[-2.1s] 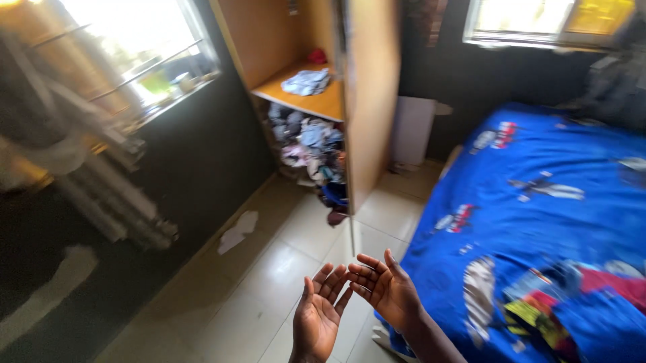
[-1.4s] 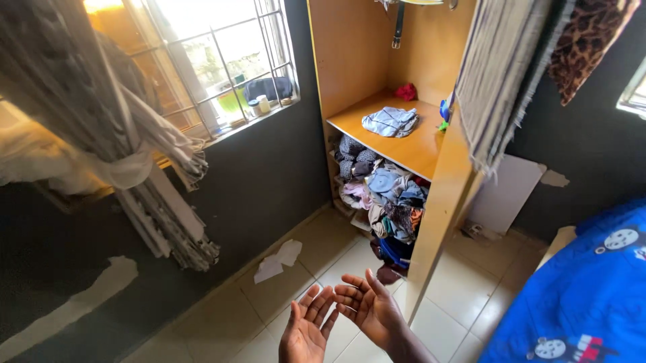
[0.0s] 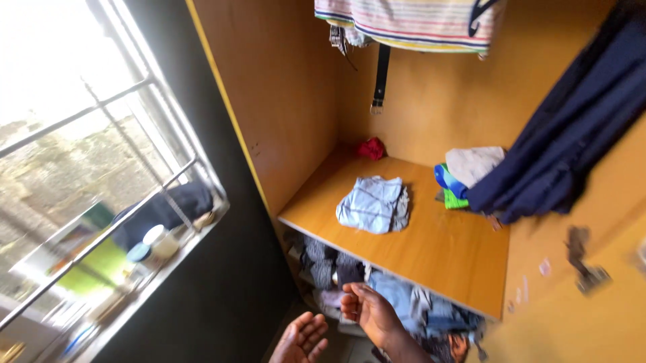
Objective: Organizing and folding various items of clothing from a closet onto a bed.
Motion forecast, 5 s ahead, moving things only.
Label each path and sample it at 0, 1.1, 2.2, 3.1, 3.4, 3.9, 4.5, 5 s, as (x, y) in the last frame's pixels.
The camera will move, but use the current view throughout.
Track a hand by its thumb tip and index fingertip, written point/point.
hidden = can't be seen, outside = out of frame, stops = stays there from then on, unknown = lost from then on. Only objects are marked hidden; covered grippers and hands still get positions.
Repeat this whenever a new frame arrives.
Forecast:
folded gray and light blue clothes: (373, 205) (372, 203) (357, 208) (365, 217) (360, 239) (374, 267) outside outside
left hand: (291, 328)/(309, 318) (299, 211)/(310, 214) (341, 227)/(348, 215) (350, 201)/(370, 219) (350, 231)/(361, 219) (386, 235)/(400, 235) outside outside
right hand: (358, 288)/(347, 291) (374, 218)/(373, 206) (360, 205)/(361, 210) (356, 219)/(370, 218) (361, 248)/(369, 247) (414, 289)/(417, 272) outside outside

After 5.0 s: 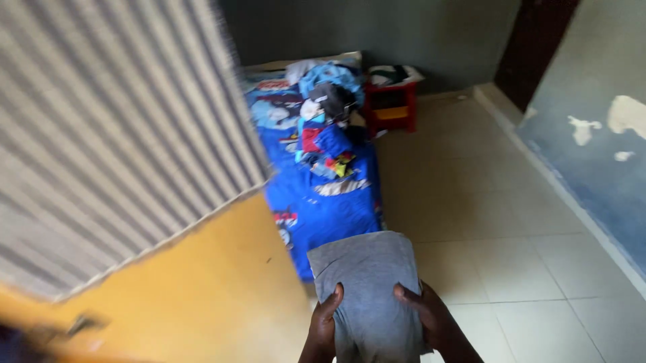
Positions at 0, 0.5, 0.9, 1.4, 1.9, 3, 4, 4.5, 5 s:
folded gray and light blue clothes: (367, 292) (400, 205) (431, 172) (424, 135) (391, 107) (343, 105) (343, 105) hidden hidden
left hand: (339, 283)/(343, 275) (381, 186)/(385, 190) (419, 142)/(418, 146) (416, 113)/(415, 117) (382, 87)/(381, 94) (343, 97)/(337, 105) (436, 115)/(422, 120) (475, 186)/(455, 194) (461, 293)/(434, 300)
right hand: (399, 288)/(392, 283) (430, 185)/(421, 187) (462, 152)/(452, 158) (448, 107)/(440, 113) (406, 77)/(400, 86) (345, 83)/(341, 88) (398, 100)/(398, 110) (422, 148)/(428, 160) (402, 235)/(412, 251)

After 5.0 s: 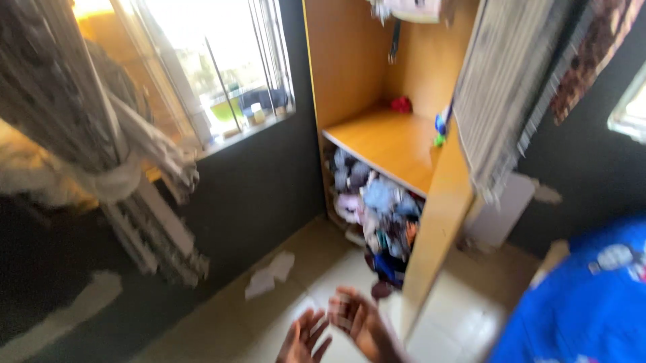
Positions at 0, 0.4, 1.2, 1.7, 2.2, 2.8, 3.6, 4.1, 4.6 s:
small red garment: (401, 104) (401, 104) (401, 104) (401, 104) (402, 116) (372, 125) (352, 118) (359, 111) (369, 116)
left hand: (293, 324)/(312, 314) (283, 236)/(298, 232) (315, 149)/(323, 151) (347, 131)/(353, 135) (346, 144)/(354, 148) (349, 151)/(357, 156) (348, 124)/(353, 128) (357, 110)/(362, 112) (365, 113)/(371, 115)
right hand: (356, 292)/(340, 291) (332, 220)/(321, 223) (340, 138)/(335, 140) (368, 119)/(369, 122) (395, 124)/(395, 117) (361, 138)/(368, 135) (346, 119)/(351, 121) (365, 123)/(364, 126) (428, 136)/(445, 120)

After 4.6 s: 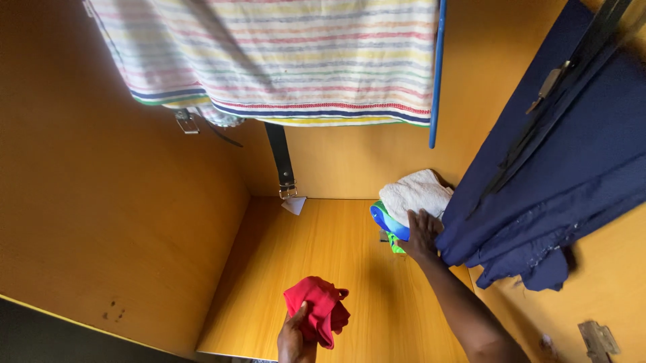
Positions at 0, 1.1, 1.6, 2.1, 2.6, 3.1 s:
small red garment: (318, 309) (337, 311) (345, 311) (344, 320) (331, 360) outside
off-white towel: (415, 197) (409, 228) (411, 247) (372, 316) outside outside
blue, green and red jersey: (390, 226) (379, 246) (370, 241) stops
left hand: (302, 303)/(309, 290) (321, 301)/(328, 291) (329, 301)/(337, 291) (337, 309)/(345, 296) outside/(334, 361) outside
right hand: (398, 245)/(409, 210) (388, 259)/(402, 240) (416, 252)/(414, 242) (386, 339)/(388, 302) outside outside

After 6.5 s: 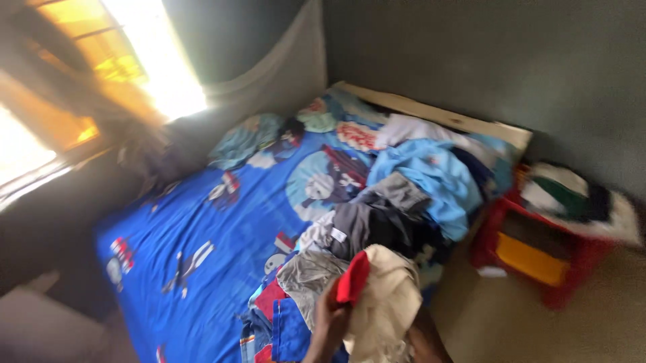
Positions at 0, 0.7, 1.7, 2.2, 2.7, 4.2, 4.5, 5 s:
small red garment: (353, 278) (328, 250) (337, 254) (337, 254) (337, 254) hidden hidden hidden
off-white towel: (385, 302) (354, 234) (360, 230) (360, 230) (360, 230) hidden hidden hidden
left hand: (352, 303)/(351, 276) (348, 287)/(335, 261) (345, 292)/(336, 286) outside/(307, 349) outside unknown
right hand: (388, 358)/(389, 337) (370, 259)/(354, 236) (357, 283)/(355, 276) (339, 299)/(324, 327) outside unknown

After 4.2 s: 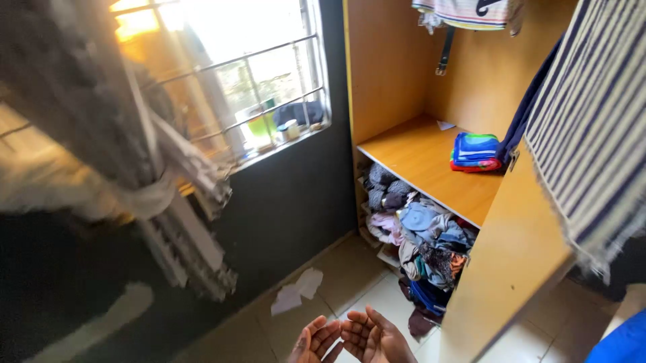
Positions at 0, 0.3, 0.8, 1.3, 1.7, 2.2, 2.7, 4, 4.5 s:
blue, green and red jersey: (475, 152) (475, 152) (475, 152) (475, 152) (475, 152) (475, 152) (469, 146) (431, 146) (430, 144)
left hand: (302, 330)/(321, 322) (308, 256)/(325, 255) (338, 190)/(348, 190) (360, 154)/(368, 156) (384, 126)/(391, 131) (409, 127)/(416, 131) (409, 126)/(415, 131) (413, 160)/(417, 155) (415, 159)/(421, 150)
right hand: (371, 307)/(352, 317) (364, 245)/(348, 250) (371, 171)/(362, 174) (383, 144)/(378, 146) (398, 126)/(398, 129) (439, 142)/(458, 133) (474, 143)/(481, 144) (421, 152)/(427, 145) (423, 153)/(428, 146)

